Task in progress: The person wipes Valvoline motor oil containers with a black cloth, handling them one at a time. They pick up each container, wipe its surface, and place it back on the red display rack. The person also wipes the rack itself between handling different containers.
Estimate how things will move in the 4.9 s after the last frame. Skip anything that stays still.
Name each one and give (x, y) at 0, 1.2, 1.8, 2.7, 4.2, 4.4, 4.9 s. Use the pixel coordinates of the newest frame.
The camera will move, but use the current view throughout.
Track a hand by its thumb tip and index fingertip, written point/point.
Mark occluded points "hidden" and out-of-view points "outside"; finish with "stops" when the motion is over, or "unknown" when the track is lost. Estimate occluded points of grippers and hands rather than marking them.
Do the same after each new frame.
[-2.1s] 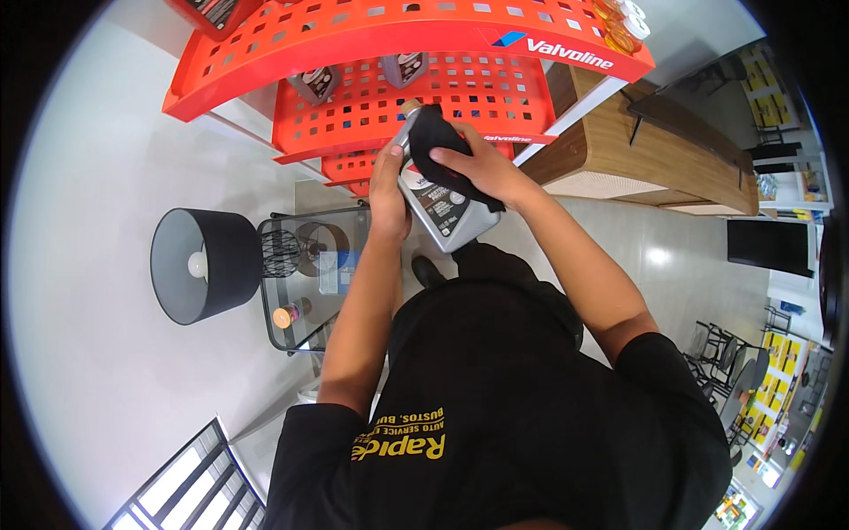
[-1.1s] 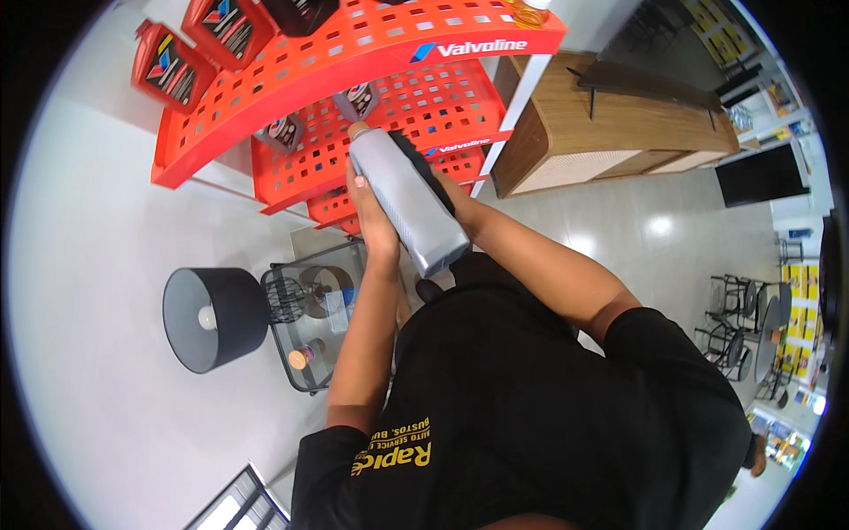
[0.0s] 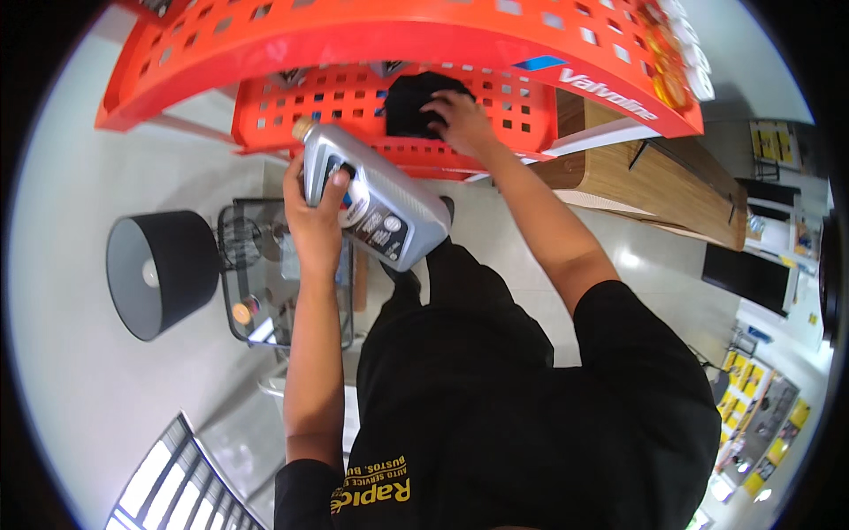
black cloth: (418, 105) (520, 112) (467, 117) (538, 227) (498, 219) (475, 226) (462, 240)
silver motor oil bottle: (374, 197) (390, 189) (404, 171) hidden hidden hidden (505, 54)
left hand: (340, 172)/(309, 156) (386, 171)/(347, 149) (386, 168)/(356, 117) (485, 62)/(476, 33) (421, 235)/(427, 223) (394, 245)/(400, 230) (463, 242)/(451, 226)
right hand: (430, 128)/(425, 108) (516, 115)/(528, 111) (471, 115)/(488, 99) (545, 232)/(544, 205) (507, 219)/(511, 194) (486, 229)/(496, 202) (469, 245)/(460, 231)

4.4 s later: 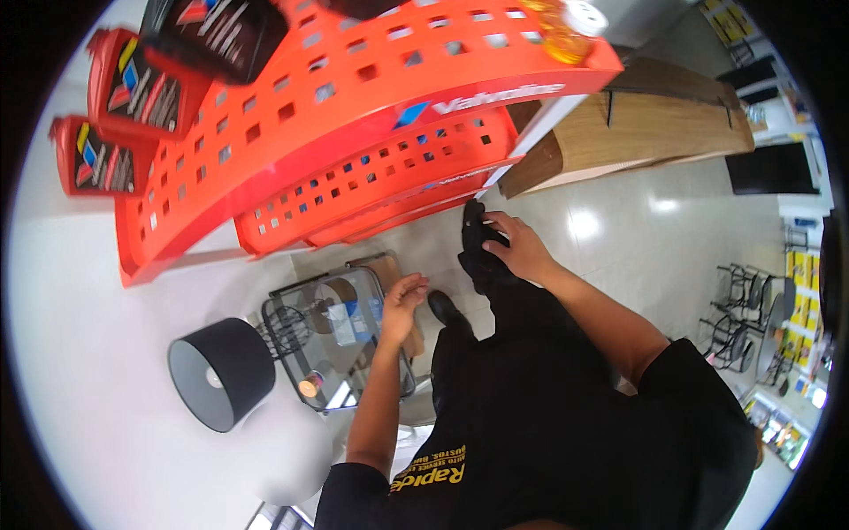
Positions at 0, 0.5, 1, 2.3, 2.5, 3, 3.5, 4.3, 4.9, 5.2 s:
black cloth: (478, 246) (482, 259) (454, 236) (417, 184) (424, 182) (411, 163) (396, 192) (422, 172) (409, 144) (401, 147)
blue motor oil bottle: hidden hidden (423, 150) (428, 172) (438, 150) (434, 182) (420, 185) (444, 182) (424, 193) (419, 191)
left hand: (418, 288)/(418, 273) (482, 262)/(467, 251) (443, 238)/(453, 229) (407, 191)/(397, 169) (443, 199)/(424, 177) (416, 179)/(415, 160) (390, 188)/(411, 175) (433, 176)/(427, 169) (398, 152)/(409, 150) (393, 154)/(402, 145)
right hand: (489, 245)/(488, 217) (490, 262)/(478, 252) (448, 194)/(438, 184) (420, 180)/(435, 162) (434, 169)/(445, 157) (430, 186)/(445, 171) (425, 191)/(425, 173) (443, 188)/(448, 163) (432, 197)/(426, 172) (434, 178)/(416, 183)

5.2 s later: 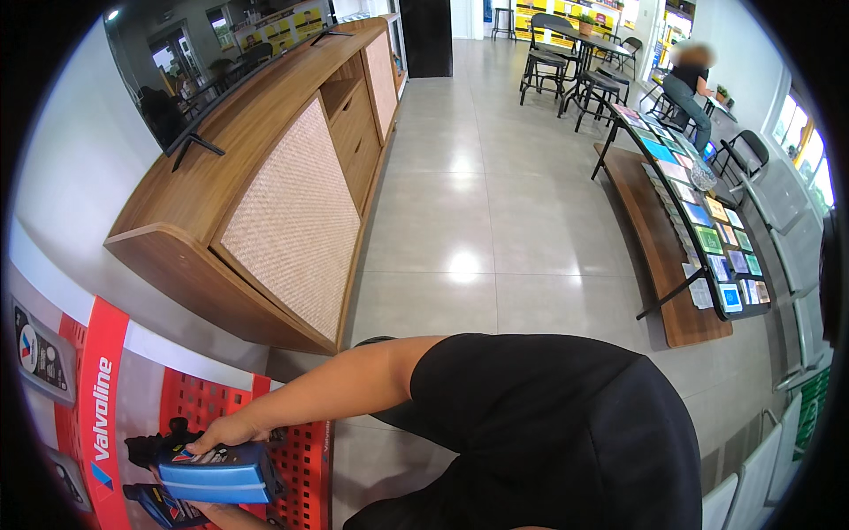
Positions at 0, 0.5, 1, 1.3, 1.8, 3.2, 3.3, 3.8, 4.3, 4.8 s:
black cloth: (158, 448) (137, 459) (202, 467) (187, 455) (246, 478) (180, 422) (181, 379) (218, 445) (202, 422) (223, 446)
blue motor oil bottle: (218, 473) (196, 468) (182, 448) (190, 449) (176, 449) (209, 444) (211, 437) (210, 447) (189, 420) (160, 387)
left hand: (153, 463)/(165, 443) (138, 468)/(148, 458) (184, 472)/(181, 459) (174, 461)/(186, 433) (228, 486)/(212, 461) (180, 388)/(167, 398) (188, 364)/(182, 359) (240, 409)/(230, 391) (223, 397)/(202, 388) (239, 445)/(221, 427)
right hand: (187, 447)/(197, 469) (177, 450)/(179, 466) (170, 427)/(173, 428) (181, 443)/(180, 400) (164, 433)/(164, 401) (247, 444)/(216, 412) (247, 434)/(219, 402) (230, 432)/(206, 403) (208, 412)/(185, 376) (154, 369)/(140, 360)

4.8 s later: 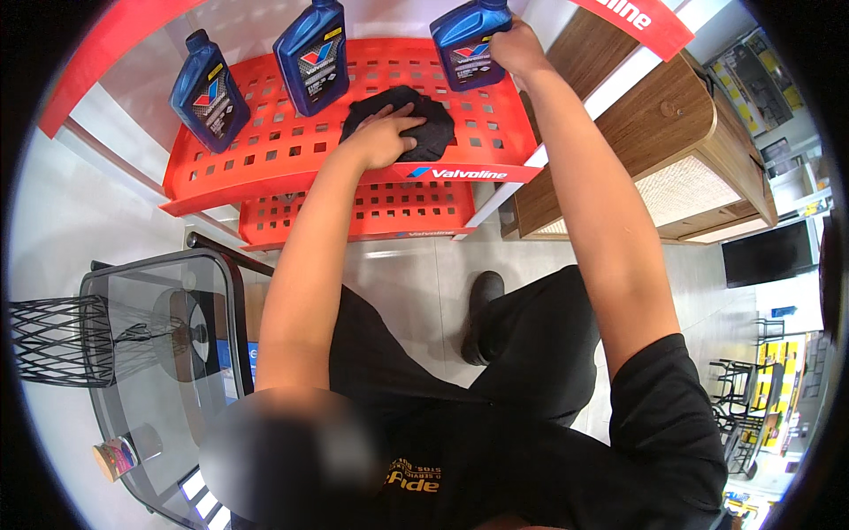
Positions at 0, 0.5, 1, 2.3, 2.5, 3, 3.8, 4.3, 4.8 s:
black cloth: (402, 125) (385, 125) (388, 125) (390, 123) (404, 123) (438, 133) (344, 95) (359, 104) (358, 144)
blue motor oil bottle: (312, 58) (312, 58) (312, 58) (312, 58) (312, 58) (313, 59) (332, 52) (325, 117) (312, 140)
left hand: (413, 145)/(424, 120) (399, 144)/(400, 115) (402, 144)/(401, 114) (399, 139)/(404, 113) (388, 117)/(391, 102) (291, 72)/(262, 67) (258, 105)/(303, 81) (272, 120)/(308, 92) (271, 139)/(302, 112)
right hand: (486, 37)/(484, 18) (485, 51)/(481, 35) (480, 39)/(477, 31) (497, 57)/(518, 48) (434, 93)/(455, 69) (447, 98)/(421, 112) (295, 176)/(283, 109) (351, 111)/(355, 74) (326, 172)/(348, 111)

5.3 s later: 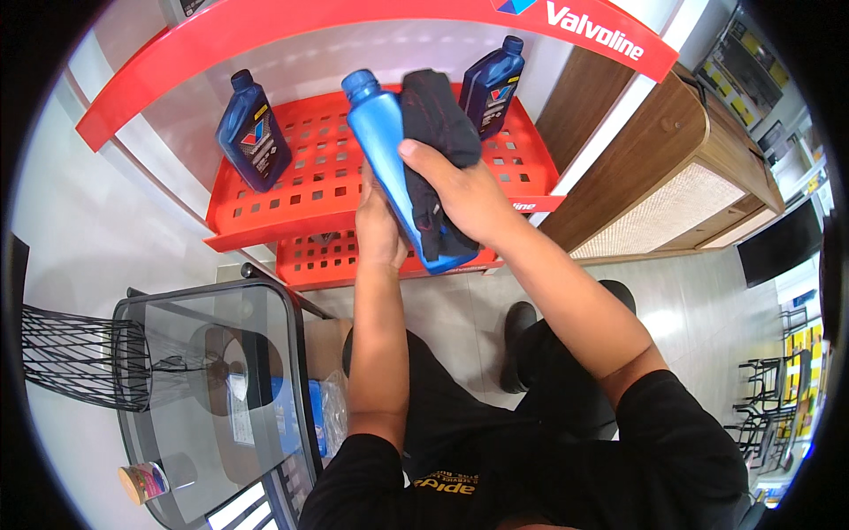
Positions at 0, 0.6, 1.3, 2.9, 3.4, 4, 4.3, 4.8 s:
black cloth: (439, 150) (422, 208) (388, 145) (484, 240) (421, 188) (499, 259) (484, 229) (400, 125)
blue motor oil bottle: (397, 166) (367, 185) (432, 226) (389, 199) (373, 86) (376, 93) (355, 89) (298, 131)
left hand: (369, 164)/(389, 150) (313, 187)/(370, 144) (368, 191)/(400, 160) (365, 242)/(345, 167) (384, 104)/(335, 97) (386, 102)/(344, 91) (364, 96)/(324, 88) (311, 126)/(266, 130)
right hand: (408, 144)/(404, 136) (407, 247)/(427, 162) (363, 168)/(394, 141) (457, 180)/(434, 217) (417, 195)/(408, 193) (499, 269)/(493, 260) (482, 233)/(476, 230) (378, 137)/(397, 115)

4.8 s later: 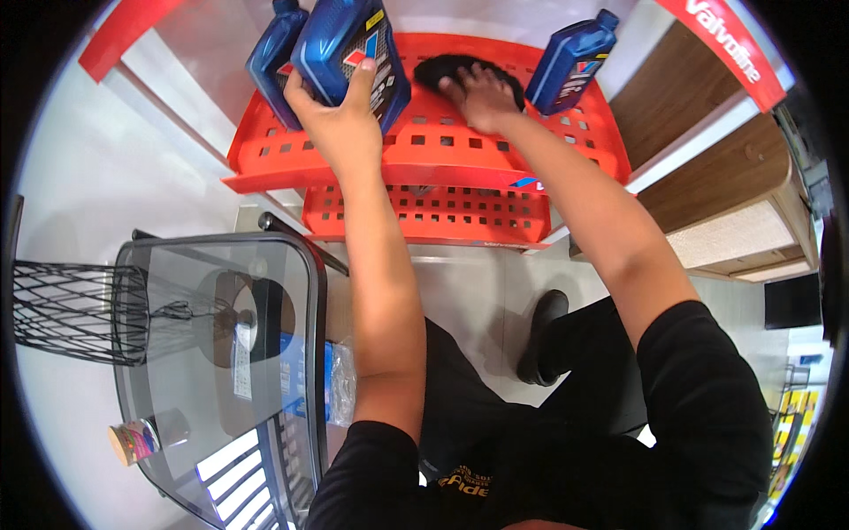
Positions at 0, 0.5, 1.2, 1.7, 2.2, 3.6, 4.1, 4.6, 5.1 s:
black cloth: (464, 78) (414, 86) (449, 91) (467, 136) (479, 136) (356, 70) (310, 60) (474, 182) (519, 178)
blue motor oil bottle: (350, 61) (352, 68) (395, 52) (454, 32) (463, 35) (452, 33) stops
blue motor oil bottle: (275, 64) (275, 64) (275, 64) (275, 64) (275, 64) (319, 14) (449, 194) (371, 174) (385, 139)
left hand: (368, 57)/(310, 58) (356, 65)/(299, 69) (389, 66)/(331, 62) (451, 50)/(403, 37) (447, 55)/(398, 33) (287, 39)/(280, 46) (333, 127)/(331, 97) (289, 148)/(325, 108) (292, 161)/(323, 118)
right hand: (439, 86)/(461, 67) (367, 124)/(362, 98) (426, 115)/(427, 85) (496, 155)/(478, 132) (495, 162)/(481, 138) (346, 140)/(338, 79) (326, 79)/(352, 28) (480, 157)/(461, 144) (513, 195)/(537, 120)

